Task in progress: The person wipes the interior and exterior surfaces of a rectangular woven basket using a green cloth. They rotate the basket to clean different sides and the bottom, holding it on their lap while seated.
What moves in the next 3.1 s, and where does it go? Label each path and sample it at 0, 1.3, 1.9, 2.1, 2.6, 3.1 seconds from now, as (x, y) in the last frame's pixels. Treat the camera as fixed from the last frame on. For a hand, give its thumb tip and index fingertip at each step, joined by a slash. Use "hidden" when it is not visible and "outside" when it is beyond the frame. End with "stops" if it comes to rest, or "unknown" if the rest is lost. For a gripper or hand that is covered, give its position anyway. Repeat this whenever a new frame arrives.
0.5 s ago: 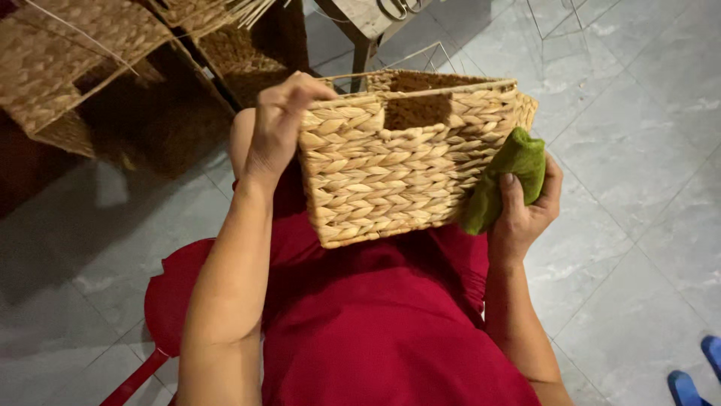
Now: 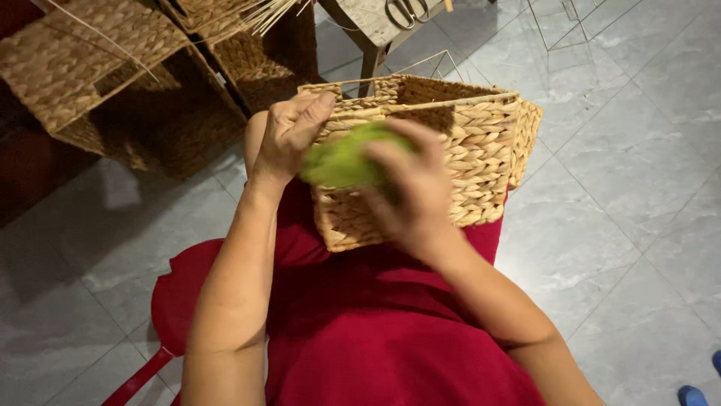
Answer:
green cloth: (351, 158) (459, 159) (460, 136) (491, 141) (347, 205) (451, 189)
left hand: (326, 93)/(322, 125) (329, 93)/(337, 114) (358, 101)/(350, 119) (354, 100)/(343, 128) (338, 99)/(331, 122) (339, 96)/(332, 118)
right hand: (364, 182)/(374, 146) (465, 170)/(477, 142) (461, 147)/(480, 115) (484, 149)/(506, 122) (355, 228)/(352, 191) (446, 206)/(456, 174)

